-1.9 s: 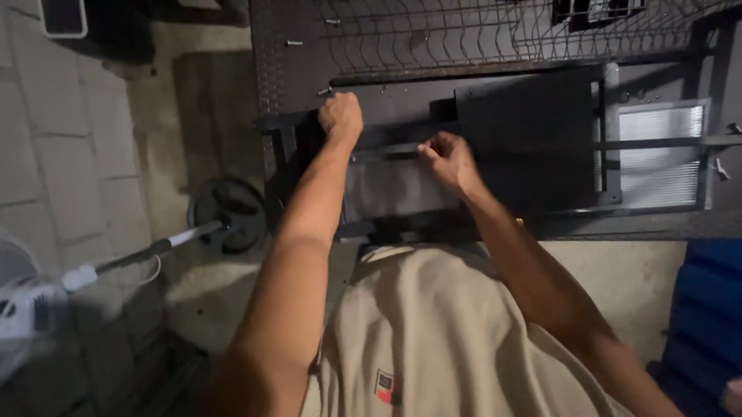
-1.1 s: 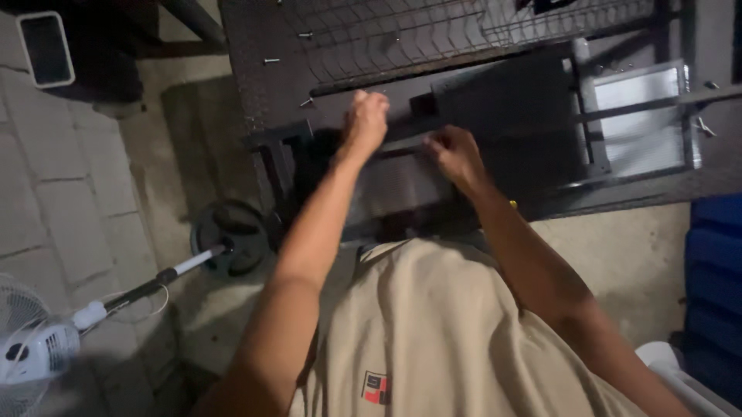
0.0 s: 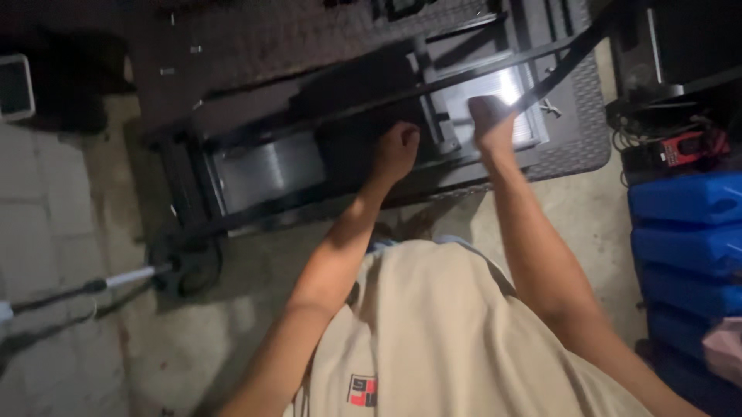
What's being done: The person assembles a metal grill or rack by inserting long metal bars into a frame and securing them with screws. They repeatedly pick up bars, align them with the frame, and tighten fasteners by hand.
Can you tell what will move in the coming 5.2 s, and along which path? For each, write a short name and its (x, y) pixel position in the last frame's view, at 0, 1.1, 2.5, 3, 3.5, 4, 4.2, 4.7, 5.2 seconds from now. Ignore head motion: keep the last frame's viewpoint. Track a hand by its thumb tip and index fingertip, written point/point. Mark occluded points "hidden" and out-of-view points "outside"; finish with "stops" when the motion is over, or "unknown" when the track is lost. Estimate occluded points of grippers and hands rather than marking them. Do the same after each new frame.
black metal side frame with panel: (342, 133) (342, 133) (342, 133) (342, 133) (337, 152) (321, 178) (295, 181) (166, 298) (150, 379)
black metal side frame with panel: (562, 64) outside outside outside outside outside outside outside outside
left hand: (416, 130)/(415, 127) (621, 21)/outside (506, 102)/(490, 106) (461, 151)/(440, 138) (435, 172)/(434, 176) (423, 226)/(415, 238) (399, 264)/(391, 260) (242, 364)/(227, 389) outside
right hand: (472, 102)/(476, 105) outside outside outside outside outside outside outside outside

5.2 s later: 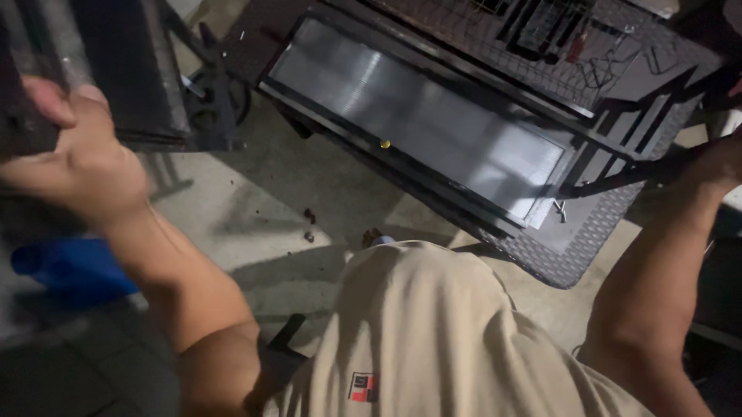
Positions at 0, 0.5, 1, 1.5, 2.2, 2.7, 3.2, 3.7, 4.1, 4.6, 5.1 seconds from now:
black metal side frame with panel: (104, 64) (208, 74) (267, 62) (343, 57) (236, 45) outside outside outside outside outside outside
black metal side frame with panel: (690, 151) outside outside outside (569, 175) (569, 175) hidden hidden hidden hidden hidden
left hand: (89, 95)/(58, 113) (256, 89)/(265, 99) (308, 70)/(295, 33) (363, 64)/(331, 32) (199, 71)/(142, 36) outside unknown
right hand: outside/(735, 109) outside (717, 71)/(708, 83) (699, 88)/(736, 92) (261, 56)/(257, 50) (180, 0)/outside outside outside outside outside outside

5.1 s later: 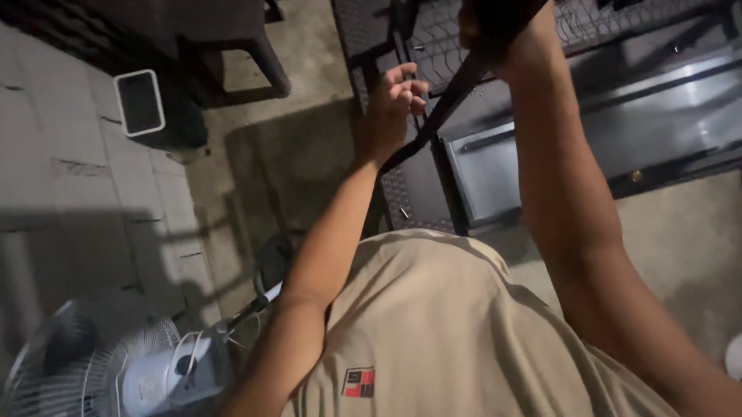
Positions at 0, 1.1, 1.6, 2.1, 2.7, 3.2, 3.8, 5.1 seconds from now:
black metal side frame with panel: (475, 58) (468, 81) (473, 67) (471, 57) (468, 56) (448, 54) (450, 55) (476, 62)
long thin black metal bar: (626, 93) (626, 93) (626, 93) (626, 93) (626, 93) (626, 93) (607, 107) (662, 96)
left hand: (406, 87)/(415, 67) (435, 122)/(432, 107) (432, 119)/(428, 104) (447, 120)/(447, 93) (453, 120)/(443, 101) (453, 122)/(446, 94) (455, 123)/(448, 95) (464, 137)/(473, 124)
right hand: outside/(494, 9) (471, 68)/(473, 46) (478, 66)/(481, 46) (471, 70)/(476, 51) (471, 87)/(482, 45) (453, 114)/(451, 111) (505, 128)/(510, 137) (478, 130)/(491, 95)

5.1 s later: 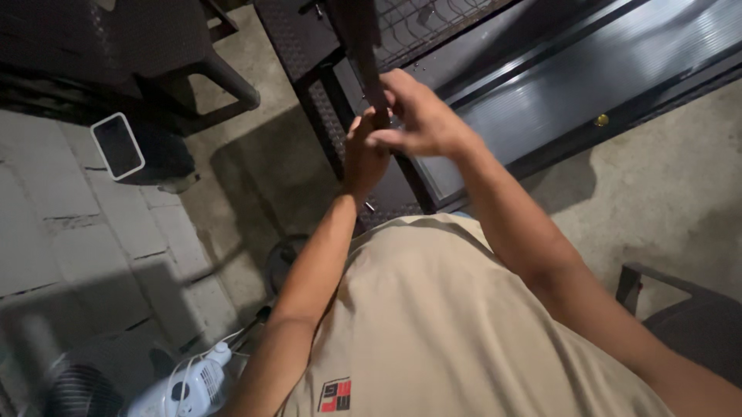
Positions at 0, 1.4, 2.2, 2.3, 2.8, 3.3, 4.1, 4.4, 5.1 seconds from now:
black metal side frame with panel: (365, 52) (378, 46) (377, 50) (376, 52) (379, 50) (354, 45) (351, 26) (368, 21) (353, 11)
long thin black metal bar: (551, 49) (562, 37) (558, 41) (559, 40) (558, 39) (548, 38) (542, 25) (539, 19) (538, 14)
left hand: (385, 128)/(389, 113) (403, 132)/(392, 109) (401, 131)/(390, 109) (401, 130)/(390, 107) (400, 131)/(394, 111) (386, 117)/(376, 95) (379, 93)/(368, 70) (382, 83)/(368, 55) (382, 74)/(371, 52)
right hand: (379, 124)/(383, 85) (459, 71)/(460, 79) (431, 90)/(437, 96) (429, 95)/(436, 99) (425, 91)/(433, 97) (422, 86)/(427, 93) (419, 68)/(419, 85) (417, 54)/(414, 73) (416, 54)/(417, 68)

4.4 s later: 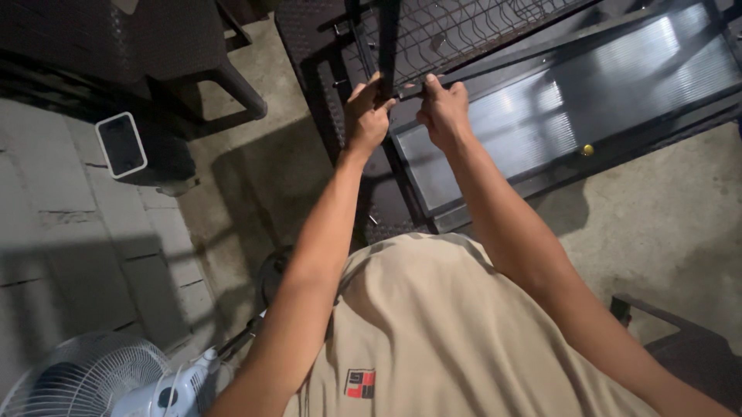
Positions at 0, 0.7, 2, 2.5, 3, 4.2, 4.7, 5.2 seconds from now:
black metal side frame with panel: (386, 41) (373, 30) (388, 38) (385, 36) (384, 39) (394, 39) (389, 36) (392, 33)
left hand: (395, 99)/(384, 71) (395, 90)/(386, 70) (383, 103)/(388, 69) (385, 100)/(383, 75) (383, 96)/(383, 98) (380, 103)/(382, 94) (380, 102)/(383, 100) (384, 96)/(386, 103)
right hand: (430, 74)/(426, 92) (428, 74)/(429, 87) (415, 81)/(429, 92) (417, 79)/(430, 91) (416, 80)/(427, 90) (406, 85)/(413, 97) stops

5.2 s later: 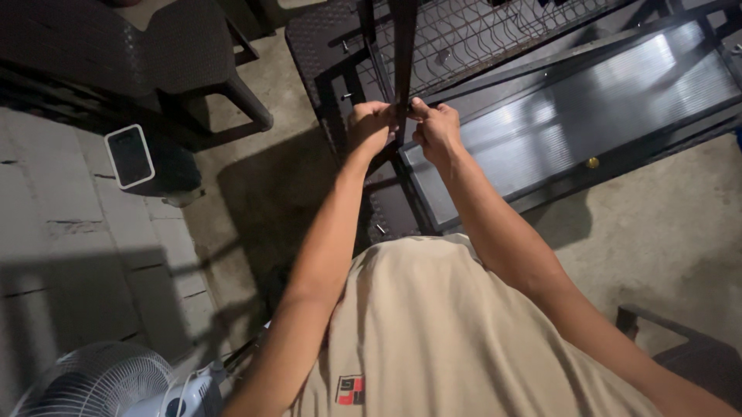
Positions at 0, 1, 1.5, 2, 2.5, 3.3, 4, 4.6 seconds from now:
black metal side frame with panel: (403, 49) (409, 53) (411, 65) (410, 24) (419, 16) outside outside outside
long thin black metal bar: (556, 58) (552, 59) (490, 76) (490, 76) hidden hidden hidden hidden
left hand: (394, 109)/(397, 116) (398, 112)/(398, 116) (398, 116)/(394, 109) (397, 109)/(399, 97) (387, 112)/(403, 102) (387, 108)/(415, 105) (389, 103)/(411, 109) (389, 102)/(410, 109)
right hand: (417, 98)/(423, 109) (420, 97)/(425, 111) (423, 119)/(421, 122) (407, 131)/(401, 130) (393, 141)/(393, 141) (392, 144)/(391, 145) (385, 108)/(386, 115) (382, 108)/(384, 112)

